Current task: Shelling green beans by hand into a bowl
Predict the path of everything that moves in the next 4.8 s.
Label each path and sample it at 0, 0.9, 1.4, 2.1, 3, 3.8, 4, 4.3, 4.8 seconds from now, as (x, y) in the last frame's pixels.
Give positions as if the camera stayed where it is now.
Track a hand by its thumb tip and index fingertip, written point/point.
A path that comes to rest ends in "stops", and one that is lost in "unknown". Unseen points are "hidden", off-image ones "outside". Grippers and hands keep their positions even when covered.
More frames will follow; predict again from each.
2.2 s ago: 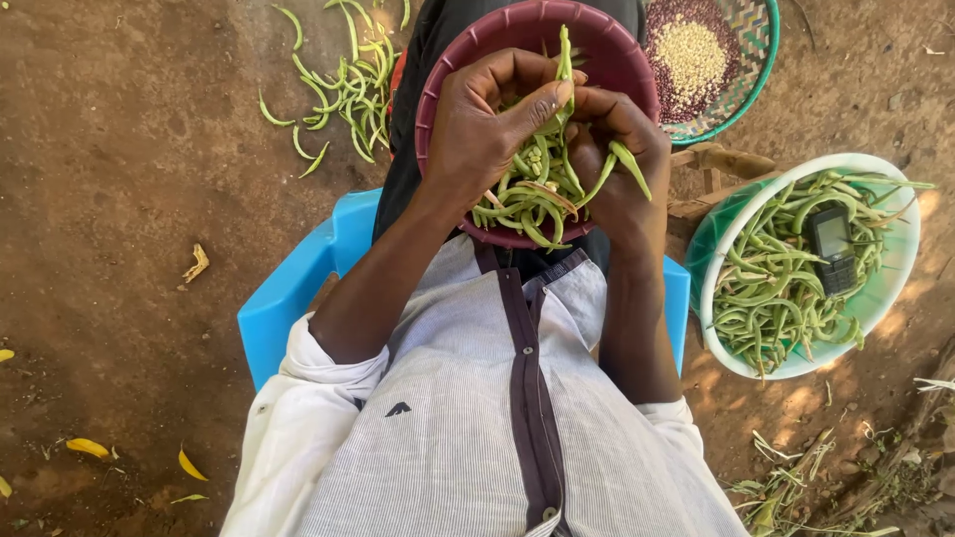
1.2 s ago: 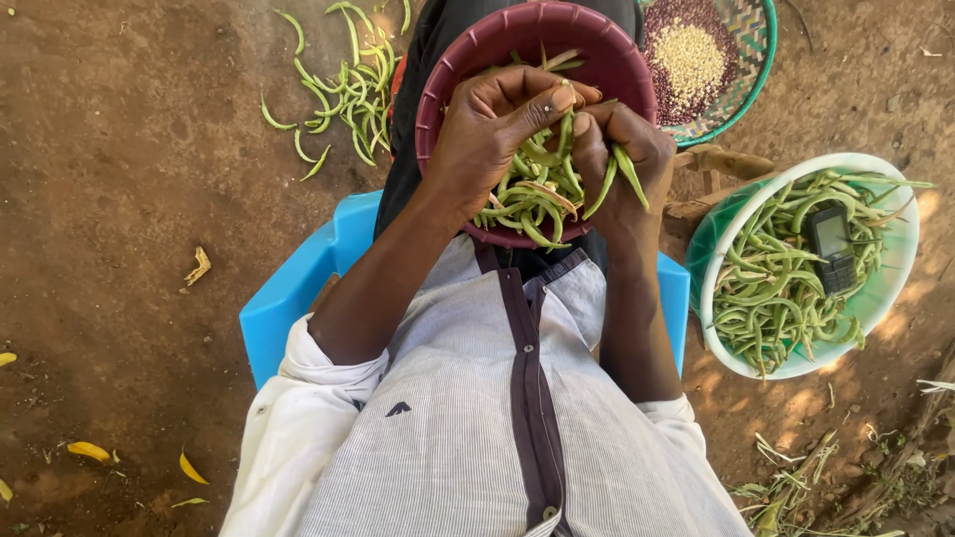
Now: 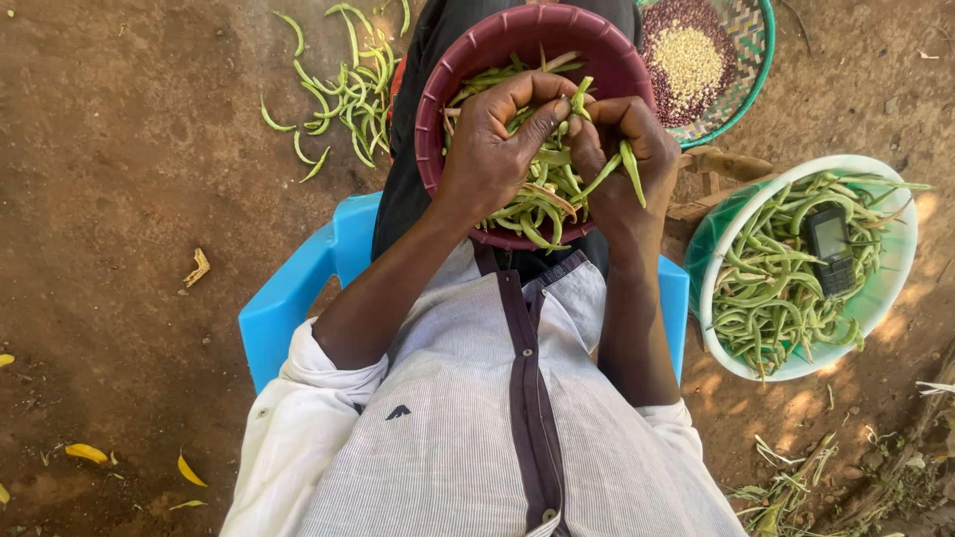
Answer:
green bean pod: (577, 101) (543, 102) (525, 96) hidden hidden hidden hidden hidden hidden
green bean pod: (600, 176) (596, 183) (587, 179) (575, 161) (545, 101) (562, 91) (561, 92) (562, 94) (578, 72)
curved green bean pod: (631, 172) (627, 178) (618, 178) (613, 155) (608, 200) (620, 203) (610, 207) (619, 200) (628, 192)
left hand: (565, 104)/(578, 93) (533, 59)/(527, 66) (518, 46)/(508, 49) (565, 143)/(567, 101) (564, 74)/(552, 71) (570, 108)/(591, 120) (569, 106)/(594, 119) (566, 110)/(590, 124) (576, 127)/(580, 107)
right hand: (577, 123)/(584, 124) (533, 156)/(555, 139) (524, 171)/(551, 137) (553, 145)/(559, 78) (536, 154)/(541, 142) (566, 141)/(563, 141) (571, 142)/(564, 146) (575, 142)/(568, 144) (587, 129)/(581, 124)

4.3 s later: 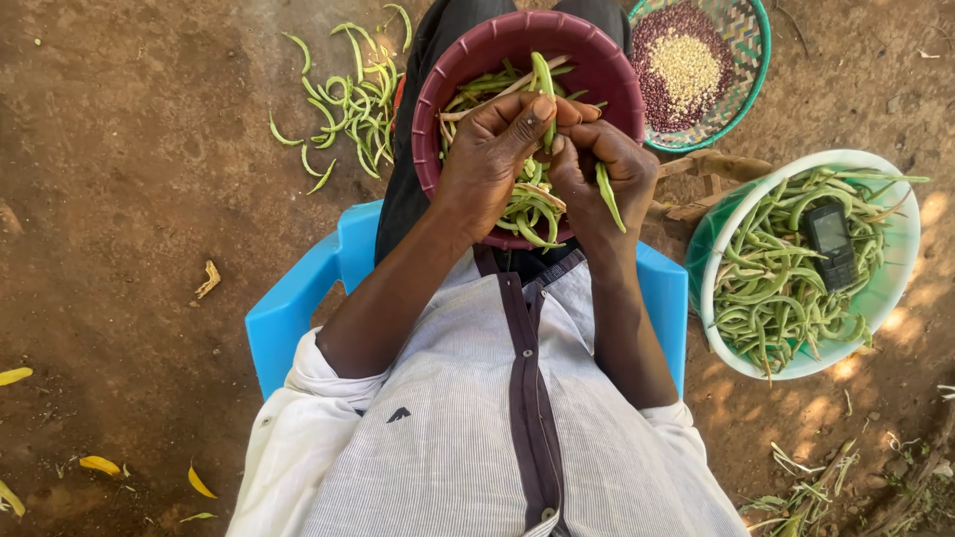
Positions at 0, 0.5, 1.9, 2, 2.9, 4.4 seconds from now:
green bean pod: (546, 92) (561, 71) (543, 88) (543, 90) (559, 75) (567, 85)
left hand: (548, 107)/(573, 120) (560, 123)/(564, 105) (548, 109)/(567, 105) (545, 104)/(565, 102) (543, 106)/(552, 103) (558, 112)/(563, 100)
right hand: (562, 140)/(556, 141) (573, 126)/(566, 122) (563, 132)/(550, 140) (566, 132)/(554, 135) (565, 115)/(566, 110) (574, 122)/(567, 123)

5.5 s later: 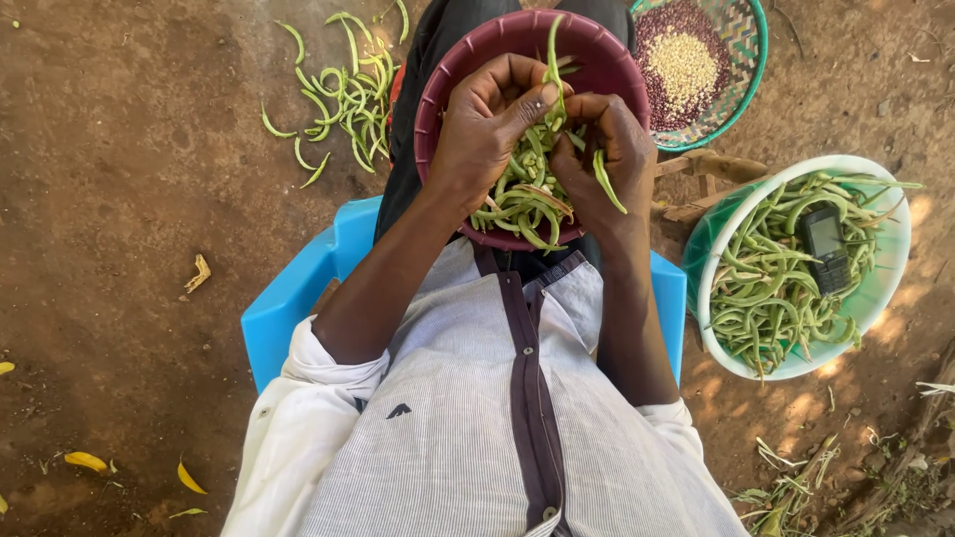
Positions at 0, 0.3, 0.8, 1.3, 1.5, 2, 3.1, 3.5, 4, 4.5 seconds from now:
green bean pod: (554, 75) (544, 71) (542, 75) (576, 85) (572, 88) (564, 97) (509, 95) hidden hidden hidden
curved green bean pod: (604, 179) (620, 175) (608, 174) (646, 164) (633, 177) (632, 173) (598, 189) (547, 124) (562, 83) (552, 70)
left hand: (554, 92)/(551, 85) (557, 89)/(537, 81) (550, 80)/(537, 69) (567, 115)/(566, 95) (578, 114)/(562, 77) (562, 95)/(573, 103) (489, 49)/(503, 54) (363, 24)/outside (533, 77)/(527, 68) (558, 104)/(563, 95)
right hand: (566, 141)/(565, 117) (552, 134)/(558, 116) (545, 145)/(542, 127) (577, 101)/(579, 90) (585, 107)/(580, 99) (577, 118)/(572, 136) (525, 151)/(538, 148) (564, 132)/(563, 93) (568, 141)/(565, 108) (568, 136)/(557, 118)

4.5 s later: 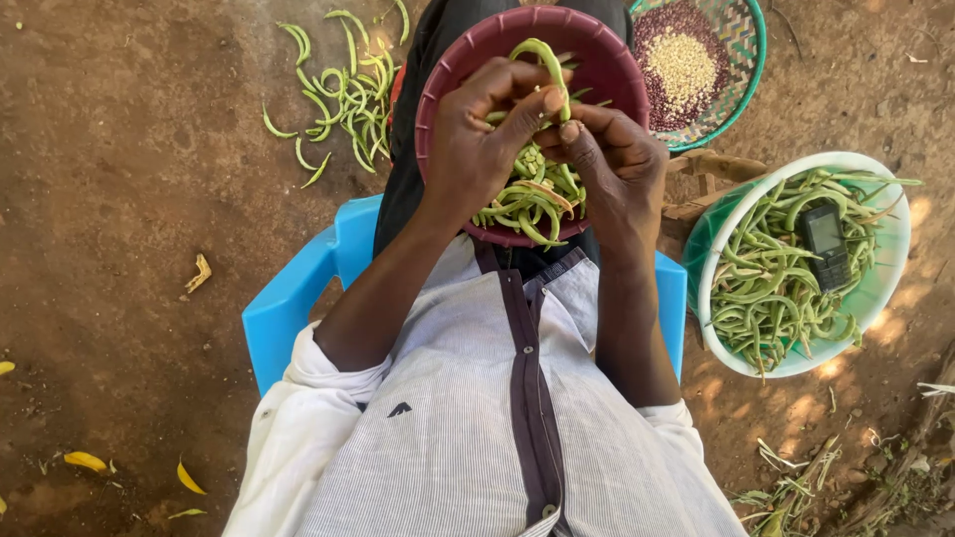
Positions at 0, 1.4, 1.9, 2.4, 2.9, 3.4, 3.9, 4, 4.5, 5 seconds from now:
curved green bean pod: (551, 63) (549, 63) (561, 60) (589, 82) (588, 76) (586, 69) (587, 75) (574, 79) (549, 73) (552, 84)
left hand: (556, 96)/(562, 87) (565, 117)/(566, 95) (546, 106)/(552, 96) (554, 110)/(560, 119) (560, 110)/(550, 120) (568, 119)/(560, 105) (568, 121)/(562, 97) (555, 101)/(574, 82) (557, 90)/(572, 85) (557, 97)/(567, 101)
right hand: (566, 128)/(555, 112) (577, 122)/(568, 118) (572, 113)/(574, 102) (583, 100)/(581, 112) (573, 105)/(566, 104) (574, 107)/(571, 99) (579, 111)/(575, 110) (571, 116)/(564, 113) (558, 115)/(550, 109) (569, 129)/(561, 125)

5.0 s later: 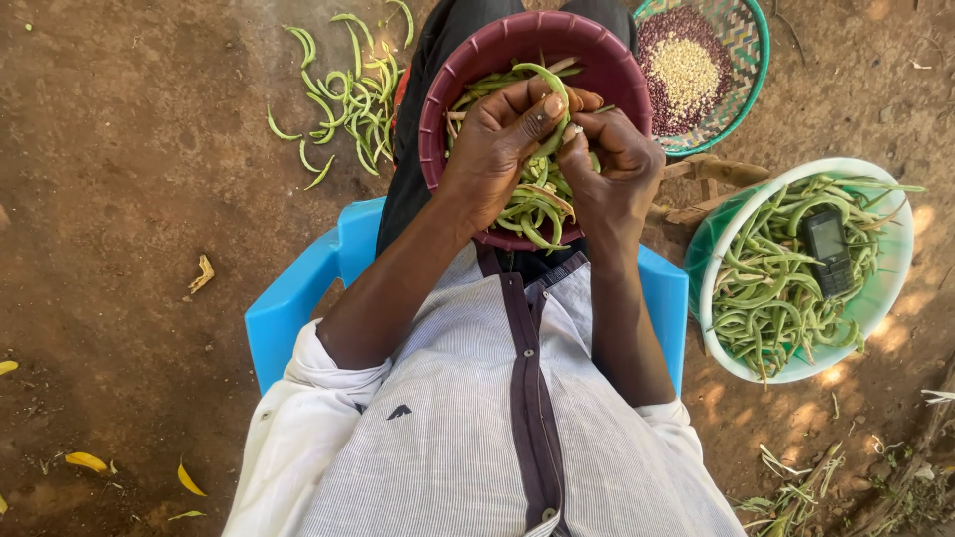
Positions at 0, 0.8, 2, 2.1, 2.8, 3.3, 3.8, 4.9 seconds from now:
curved green bean pod: (557, 90) (571, 92) (587, 96) (582, 89) (575, 92) (568, 97) (559, 83) (548, 115)
left hand: (562, 103)/(571, 107) (561, 119)/(566, 99) (561, 110)/(575, 104) (554, 104)/(569, 96) (562, 125)/(571, 112) (557, 115)/(562, 120) (558, 116)/(547, 105) (553, 94)/(566, 104)
right hand: (573, 134)/(565, 130) (586, 126)/(573, 126) (584, 118)/(574, 138) (576, 109)/(571, 109) (595, 118)/(585, 107) (588, 120)/(577, 106) (578, 114)/(562, 98) (562, 130)/(549, 121)

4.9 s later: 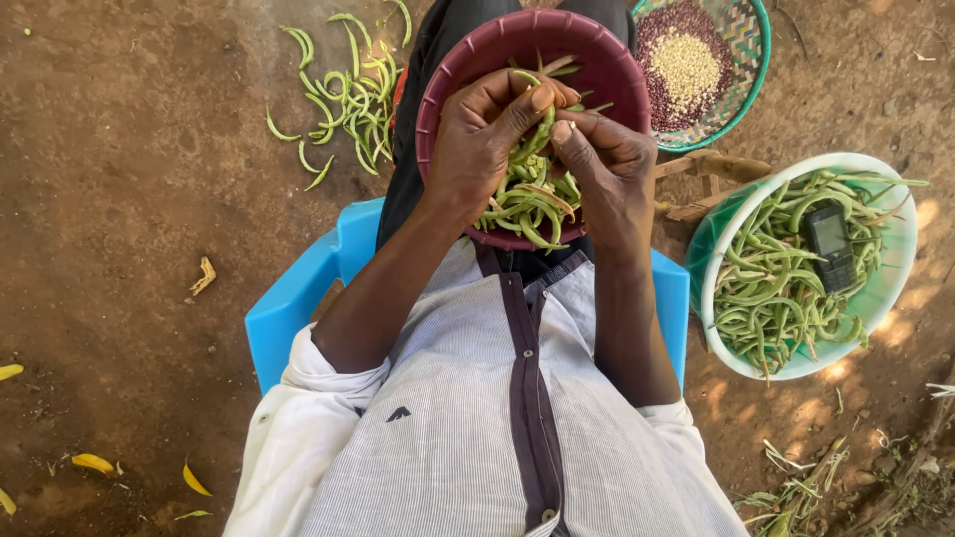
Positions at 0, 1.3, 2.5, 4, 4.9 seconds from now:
curved green bean pod: (545, 113) (566, 98) (558, 119) hidden hidden
long dry tan bean pod: (518, 84) (518, 84) (518, 84) (518, 84) (619, 61)
left hand: (549, 92)/(562, 102) (563, 114)/(568, 102) (558, 106)/(553, 107) (425, 103)/(393, 82) (490, 106)/(489, 97)
right hand: (559, 128)/(546, 119) (580, 118)/(574, 125) (582, 110)/(549, 125) (493, 97)/(493, 95) (615, 67)/(604, 58)

